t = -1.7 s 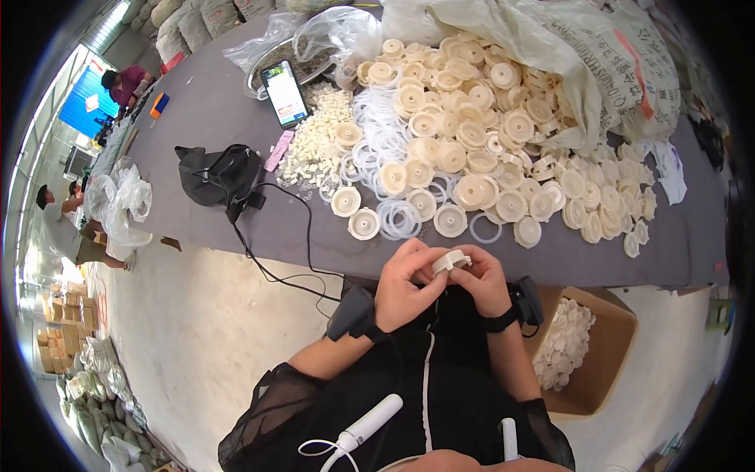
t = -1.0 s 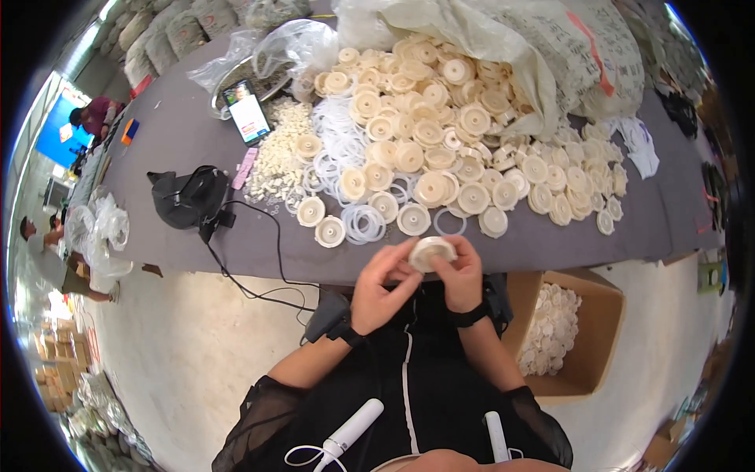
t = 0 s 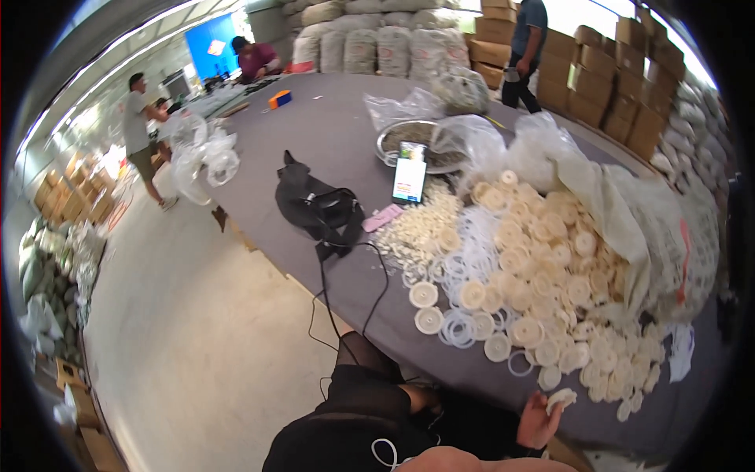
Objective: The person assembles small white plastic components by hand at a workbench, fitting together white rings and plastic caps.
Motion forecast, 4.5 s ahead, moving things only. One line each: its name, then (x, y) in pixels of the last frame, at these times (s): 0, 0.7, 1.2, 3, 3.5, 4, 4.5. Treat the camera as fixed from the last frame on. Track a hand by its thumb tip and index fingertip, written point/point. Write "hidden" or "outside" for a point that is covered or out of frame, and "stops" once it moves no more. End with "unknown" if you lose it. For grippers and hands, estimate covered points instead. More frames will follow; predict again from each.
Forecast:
cream plastic cap: (562, 400) (558, 372) (544, 380) (473, 360) (463, 371) (456, 372) (457, 388)
left hand: (445, 362)/(448, 354) (445, 335)/(448, 331) (418, 382)/(422, 378) (463, 365)/(471, 353) (390, 286)/(388, 283) (427, 325)/(428, 317) (452, 372)/(458, 371)
right hand: (560, 405)/(562, 396) (556, 375)/(555, 366) (545, 384)/(545, 373) (469, 368)/(473, 358) (461, 375)/(469, 365) (459, 377)/(465, 363) (458, 391)/(466, 378)

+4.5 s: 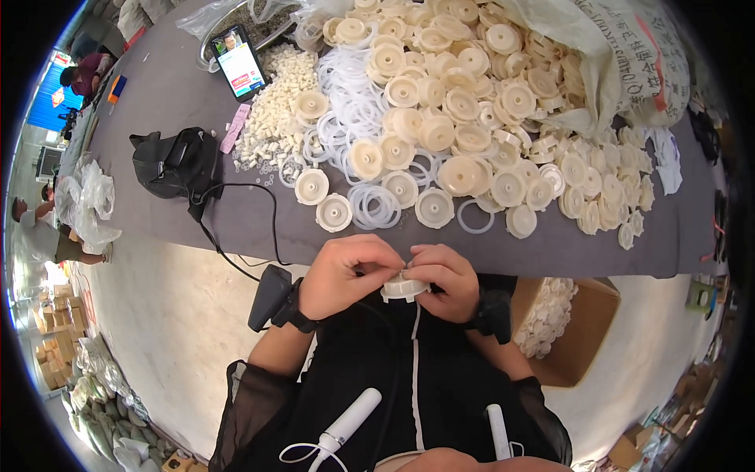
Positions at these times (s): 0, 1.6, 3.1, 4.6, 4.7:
cream plastic cap: (405, 288) (406, 283) (418, 263) (435, 251) (429, 247)
left hand: (389, 272)/(396, 268) (402, 300)/(405, 258) (416, 274)/(404, 268) (430, 268)/(426, 254) (425, 263)/(419, 250)
right hand: (410, 287)/(409, 273) (417, 287)/(412, 274) (415, 273)/(424, 254) (431, 259)/(442, 242) (428, 255)/(437, 240)

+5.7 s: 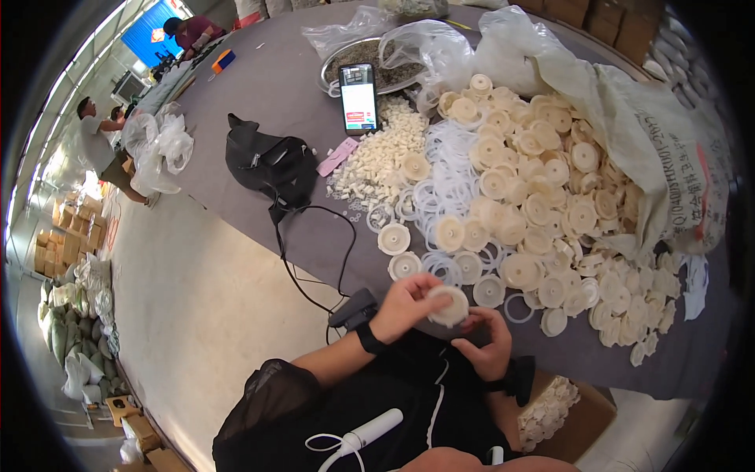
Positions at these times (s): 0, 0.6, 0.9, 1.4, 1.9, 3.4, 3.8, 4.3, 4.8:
cream plastic cap: (447, 306) (382, 221) stops
left hand: (447, 299)/(447, 291) (362, 209)/(366, 197) (366, 211)/(365, 202) (425, 296)/(432, 290) (459, 303)/(464, 288) (460, 303)/(468, 293) (462, 308)/(468, 298) (462, 309)/(467, 301) (470, 310)/(475, 308)
right hand: (451, 339)/(467, 315) (457, 337)/(461, 324) (459, 336)/(460, 329) (455, 327)/(452, 310) (474, 322)/(474, 310) (473, 316)/(477, 305) (484, 315)/(474, 306) (479, 319)/(475, 308) (478, 324)/(478, 309)

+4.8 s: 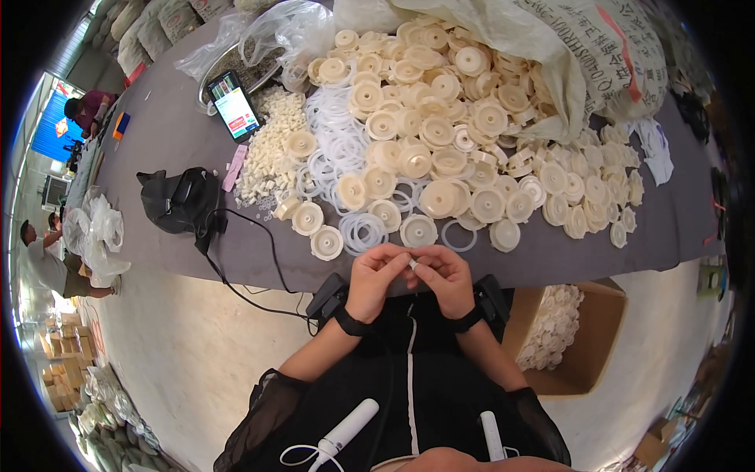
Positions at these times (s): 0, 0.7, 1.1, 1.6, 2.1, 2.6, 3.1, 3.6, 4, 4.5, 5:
cream plastic cap: (414, 160) (415, 165) (416, 228) (416, 231) (417, 250) (426, 257) (431, 253) (454, 245) (451, 248) (435, 262) (402, 299)
small white plastic plug: (413, 264) (448, 243) (441, 243) (420, 253) (416, 256) hidden hidden hidden hidden hidden hidden
left hand: (403, 257)/(409, 253) (410, 196)/(423, 160) (397, 241)/(412, 228) (402, 247)/(386, 203) (406, 265)/(411, 232) (411, 275)/(420, 245) (412, 281)/(408, 232) (257, 204)/(257, 199) (265, 199)/(265, 197) (265, 196)/(262, 193) (390, 284)/(394, 280)
right hand: (419, 268)/(412, 253) (454, 247)/(450, 236) (452, 245)/(445, 233) (422, 261)/(420, 246) (421, 263)/(424, 244) (426, 265)/(432, 242) (430, 258)/(430, 242) (456, 246)/(451, 232) (450, 250)/(445, 235) (434, 268)/(437, 252) (414, 298)/(408, 285)

